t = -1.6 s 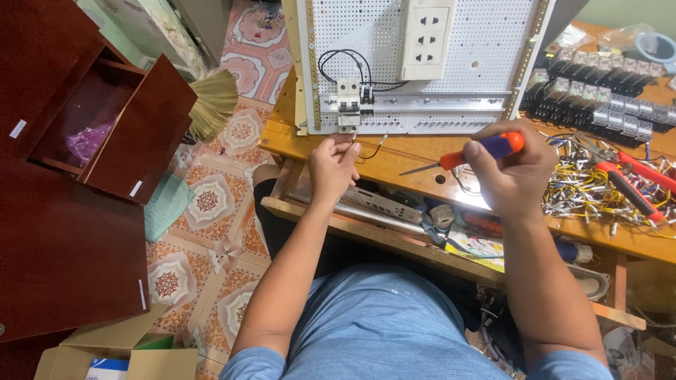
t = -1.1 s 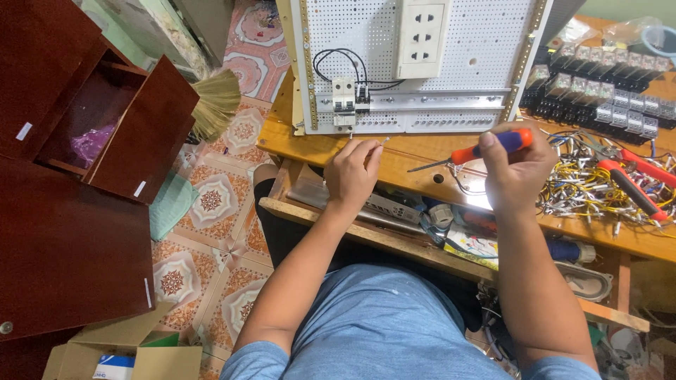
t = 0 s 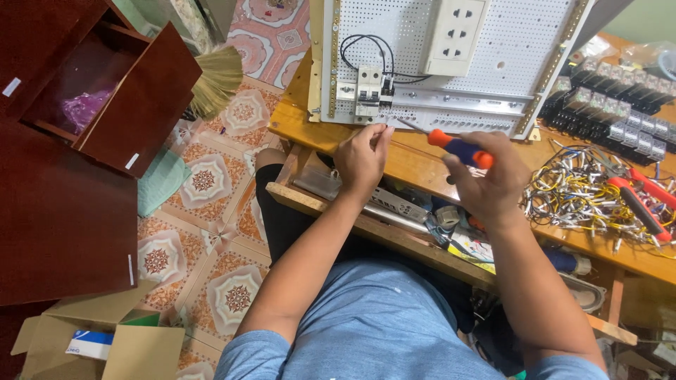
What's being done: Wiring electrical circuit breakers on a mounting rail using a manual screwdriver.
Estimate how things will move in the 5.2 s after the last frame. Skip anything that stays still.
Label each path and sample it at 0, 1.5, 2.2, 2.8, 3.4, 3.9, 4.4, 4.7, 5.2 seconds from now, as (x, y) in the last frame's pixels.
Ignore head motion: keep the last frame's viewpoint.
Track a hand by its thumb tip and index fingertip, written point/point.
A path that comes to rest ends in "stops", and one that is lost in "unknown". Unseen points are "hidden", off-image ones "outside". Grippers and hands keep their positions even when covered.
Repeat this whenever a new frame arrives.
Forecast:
orange and blue screwdriver: (444, 140) (401, 143) (396, 118) (401, 112) stops
short black wire with white ferrules: (384, 126) hidden (371, 128) (383, 124) stops
left hand: (393, 131)/(387, 130) (378, 144)/(377, 143) (380, 142)/(376, 150) (386, 130)/(380, 129) (383, 129)/(381, 123) (383, 131)/(382, 131) (382, 130)/(383, 127) stops
right hand: (444, 154)/(463, 134) (386, 138)/(406, 125) (407, 150)/(391, 130) (395, 133)/(392, 124) (399, 133)/(395, 130) (401, 137)/(391, 127) (403, 132)/(389, 124) stops

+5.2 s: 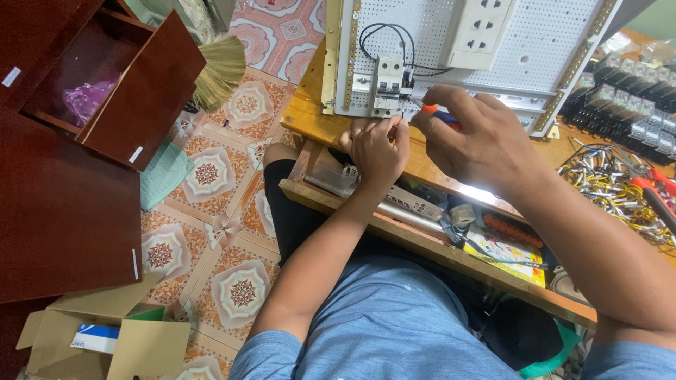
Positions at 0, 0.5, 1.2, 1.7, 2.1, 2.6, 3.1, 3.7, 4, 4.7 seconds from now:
orange and blue screwdriver: (430, 109) (431, 108) (430, 110) (429, 109) (425, 115) (437, 105) (434, 115) (431, 126) (429, 132) (444, 159)
right hand: (430, 128)/(417, 122) (432, 128)/(418, 123) (431, 129)/(419, 125) (426, 126)/(415, 122) (422, 130)/(418, 128) (434, 127)/(430, 118) (429, 126)/(432, 123) (438, 126)/(439, 129) (424, 124)/(438, 119) (423, 122)/(420, 107)

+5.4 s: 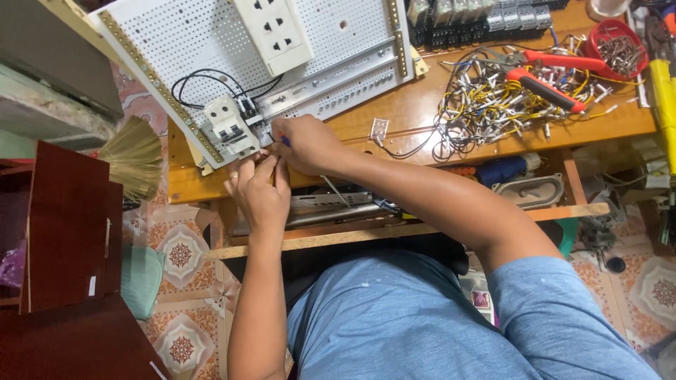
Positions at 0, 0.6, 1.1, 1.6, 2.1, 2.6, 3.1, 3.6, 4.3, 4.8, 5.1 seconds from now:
orange and blue screwdriver: (312, 167) hidden hidden (516, 110) (531, 99) (427, 193) (396, 206) (380, 223) (373, 228) (379, 225) (365, 217)
short yellow wire with white ferrules: hidden hidden hidden (474, 48) (490, 22) (369, 202) (339, 223) (331, 193) (323, 197) (320, 192) (319, 198)
left hand: (281, 161)/(277, 160) (284, 166)/(275, 157) (285, 168)/(276, 157) (284, 168)/(276, 159) (282, 167)/(275, 158) (354, 199)/(376, 184) (318, 194)/(301, 164) (333, 200)/(332, 190) (318, 204)/(318, 194) (315, 200)/(313, 197) (327, 200)/(320, 195)
right hand: (273, 148)/(282, 147) (457, 98)/(451, 84) (453, 123)/(458, 117) (487, 59)/(493, 64) (510, 34)/(512, 40) (393, 204)/(392, 206) (364, 230)/(364, 222) (330, 193)/(326, 177) (328, 183)/(339, 190) (327, 175)/(338, 186) (315, 179)/(327, 181)

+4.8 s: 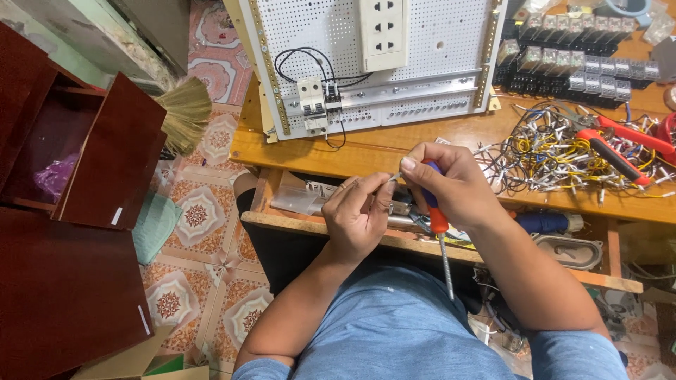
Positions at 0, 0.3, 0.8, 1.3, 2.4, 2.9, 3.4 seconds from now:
orange and blue screwdriver: (438, 224) (429, 213) (435, 227) (451, 235) (436, 232) (373, 168) (318, 155)
short yellow wire with white ferrules: (395, 177) (392, 182) (332, 174) (310, 168) (325, 158) (323, 157) (319, 155)
left hand: (393, 181)/(391, 178) (400, 186)/(394, 180) (331, 146)/(331, 137) (298, 142)/(293, 133) (315, 142)/(309, 139) (314, 142)/(308, 139) (311, 148)/(310, 142)
right hand: (405, 164)/(408, 179) (394, 165)/(402, 170) (406, 177)/(399, 188) (429, 187)/(416, 197) (442, 186)/(427, 190) (386, 183)/(390, 187) (330, 175)/(329, 176)

